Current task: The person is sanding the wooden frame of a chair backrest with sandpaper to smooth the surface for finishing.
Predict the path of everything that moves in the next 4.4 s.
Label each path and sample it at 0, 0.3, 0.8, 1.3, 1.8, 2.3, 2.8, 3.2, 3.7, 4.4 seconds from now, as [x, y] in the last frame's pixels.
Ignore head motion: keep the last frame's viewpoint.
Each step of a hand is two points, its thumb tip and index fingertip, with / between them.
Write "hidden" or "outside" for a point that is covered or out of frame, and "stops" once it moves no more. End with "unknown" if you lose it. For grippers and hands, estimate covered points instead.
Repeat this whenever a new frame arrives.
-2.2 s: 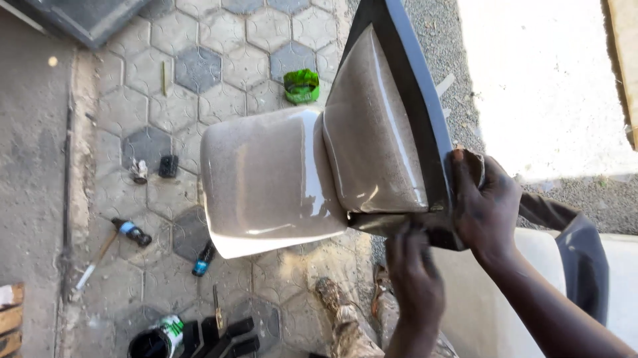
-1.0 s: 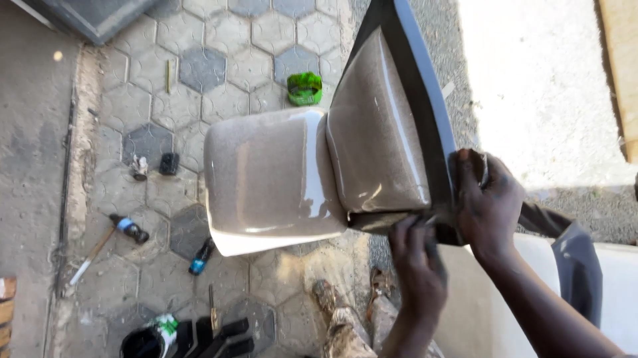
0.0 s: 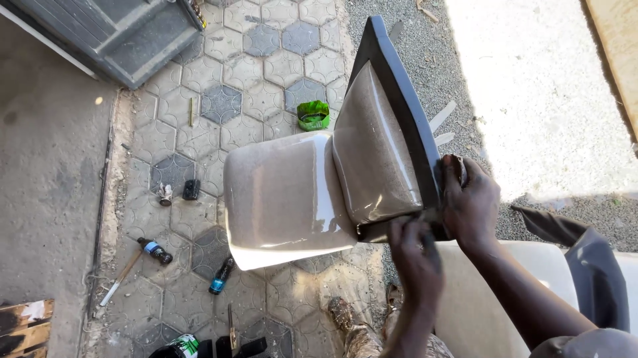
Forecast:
small folded piece of sandpaper: [425, 219] [419, 216] [422, 224] [431, 216] [417, 215] [431, 212] [437, 213] [426, 224] [388, 239] [424, 215]
long dark sandpaper strip: [458, 169] [455, 169] [458, 173] [459, 169] [460, 164] [461, 164] [461, 170] [464, 170] [477, 175] [458, 165]
left hand: [420, 227]/[424, 220] [425, 225]/[428, 215] [423, 226]/[426, 220] [433, 225]/[436, 219] [420, 226]/[424, 217] [432, 221]/[438, 212] [433, 220]/[438, 214] [421, 229]/[425, 219] [391, 237]/[391, 242] [422, 229]/[432, 211]
right hand: [446, 156]/[458, 189] [448, 157]/[452, 186] [449, 159]/[448, 179] [448, 159]/[446, 180] [452, 157]/[446, 172] [451, 158]/[444, 165] [449, 159]/[446, 173] [452, 164]/[445, 167] [463, 165]/[463, 165] [444, 153]/[451, 182]

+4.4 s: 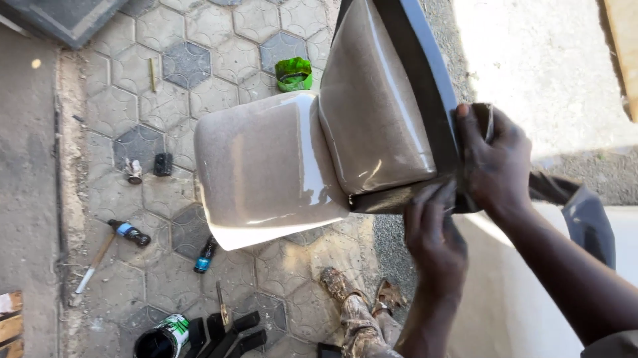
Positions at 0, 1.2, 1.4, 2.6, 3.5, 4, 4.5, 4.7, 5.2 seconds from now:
small folded piece of sandpaper: [444, 189] [442, 183] [446, 202] [434, 216] [446, 214] [433, 207] [436, 204] [438, 205] [434, 179]
long dark sandpaper strip: [483, 121] [490, 125] [487, 126] [489, 125] [494, 120] [492, 121] [490, 137] [487, 136] [497, 132]
left hand: [442, 208]/[453, 184] [453, 185]/[453, 180] [461, 202]/[436, 188] [442, 213]/[438, 209] [441, 201]/[420, 194] [436, 194]/[429, 197] [443, 186]/[440, 196] [446, 184]/[427, 191] [446, 169]/[432, 170]
right hand: [465, 107]/[473, 144] [483, 105]/[466, 134] [482, 107]/[464, 140] [474, 112]/[468, 144] [480, 106]/[464, 130] [478, 103]/[464, 120] [477, 123]/[475, 151] [473, 123]/[470, 151] [476, 118]/[462, 137]

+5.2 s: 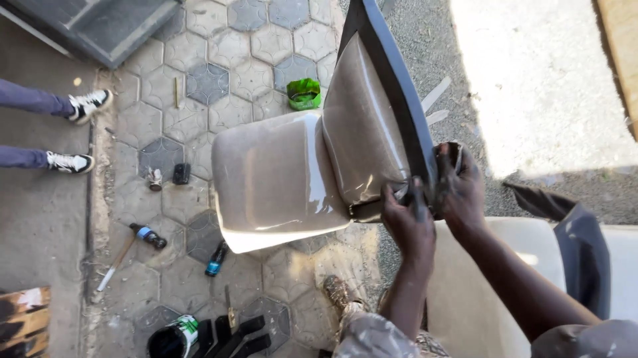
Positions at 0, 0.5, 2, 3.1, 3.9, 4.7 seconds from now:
small folded piece of sandpaper: [405, 193] [411, 208] [396, 187] [393, 213] [399, 208] [399, 209]
left hand: [414, 185]/[405, 186] [423, 190]/[418, 201] [420, 184]/[413, 189] [397, 201]/[395, 203] [409, 200]/[406, 201] [411, 201]/[407, 204]

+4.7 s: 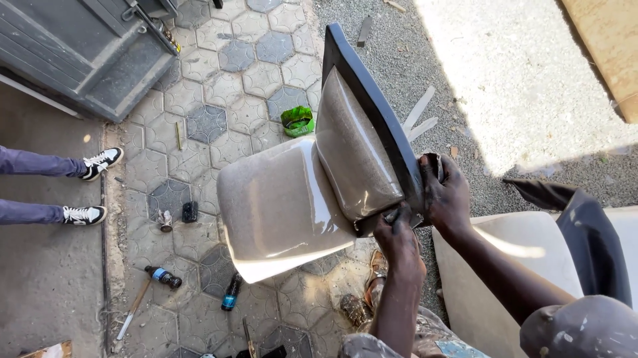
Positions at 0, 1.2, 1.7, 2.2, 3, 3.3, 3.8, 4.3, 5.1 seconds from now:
small folded piece of sandpaper: [399, 217] [415, 214] [397, 219] [403, 217] [390, 220] [387, 218] [392, 218] [394, 220] [404, 209]
long dark sandpaper strip: [435, 167] [452, 160] [448, 164] [445, 163] [433, 165] [432, 164] [434, 167] [443, 164] [445, 160]
left hand: [409, 208]/[406, 212] [417, 202]/[415, 208] [401, 212]/[396, 212] [408, 213]/[402, 212] [395, 216]/[390, 214] [391, 214]/[389, 213] [398, 215]/[392, 217] [401, 212]/[399, 211] [414, 200]/[409, 201]
right hand: [422, 159]/[421, 166] [442, 147]/[428, 154] [437, 152]/[424, 161] [434, 151]/[423, 160] [421, 151]/[423, 155] [419, 154]/[424, 155] [419, 158]/[423, 158] [432, 150]/[420, 157] [436, 153]/[423, 160]

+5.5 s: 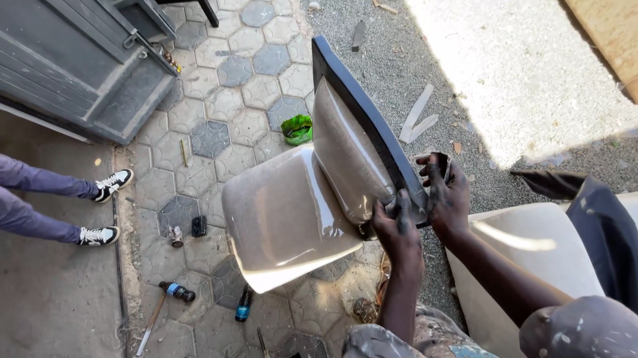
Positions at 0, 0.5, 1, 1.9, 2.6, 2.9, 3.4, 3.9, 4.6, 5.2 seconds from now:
small folded piece of sandpaper: [401, 210] [408, 203] [445, 283] hidden [397, 226] [399, 230] [397, 227] [412, 222] [404, 221] [416, 232]
long dark sandpaper strip: [442, 166] [453, 175] [469, 190] [447, 222] [434, 165] [426, 172] [431, 170] [437, 167] [438, 170] [439, 173]
left hand: [406, 199]/[403, 203] [418, 190]/[409, 196] [435, 273]/[442, 270] [394, 235]/[389, 240] [397, 215]/[395, 216] [399, 214]/[394, 221] [398, 210]/[389, 219] [414, 204]/[412, 211] [403, 204]/[404, 210] [411, 212]/[409, 219]
right hand: [432, 155]/[420, 163] [447, 165]/[431, 170] [466, 183]/[449, 181] [418, 227]/[432, 202] [415, 163]/[415, 167] [413, 163]/[415, 174] [414, 163]/[414, 174] [419, 163]/[414, 167] [423, 162]/[418, 166] [426, 164]/[419, 167]

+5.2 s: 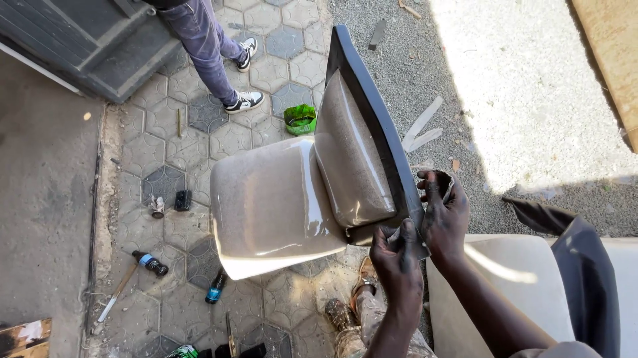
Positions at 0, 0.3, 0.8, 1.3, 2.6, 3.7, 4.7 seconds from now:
small folded piece of sandpaper: [407, 241] [371, 250] [410, 206] [434, 226] [398, 176] [383, 248] [389, 232]
long dark sandpaper strip: [442, 185] [442, 221] [453, 241] [451, 249] [474, 248] [417, 174] [420, 175]
left hand: [406, 220]/[402, 226] [375, 237]/[371, 241] [422, 198]/[412, 202] [442, 220]/[433, 218] [421, 171]/[407, 175] [387, 232]/[386, 244] [394, 219]/[390, 229]
right hand: [431, 174]/[422, 175] [420, 217]/[426, 210] [429, 231]/[424, 223] [439, 235]/[431, 225] [458, 243]/[449, 233] [451, 153]/[428, 149] [444, 154]/[401, 151]

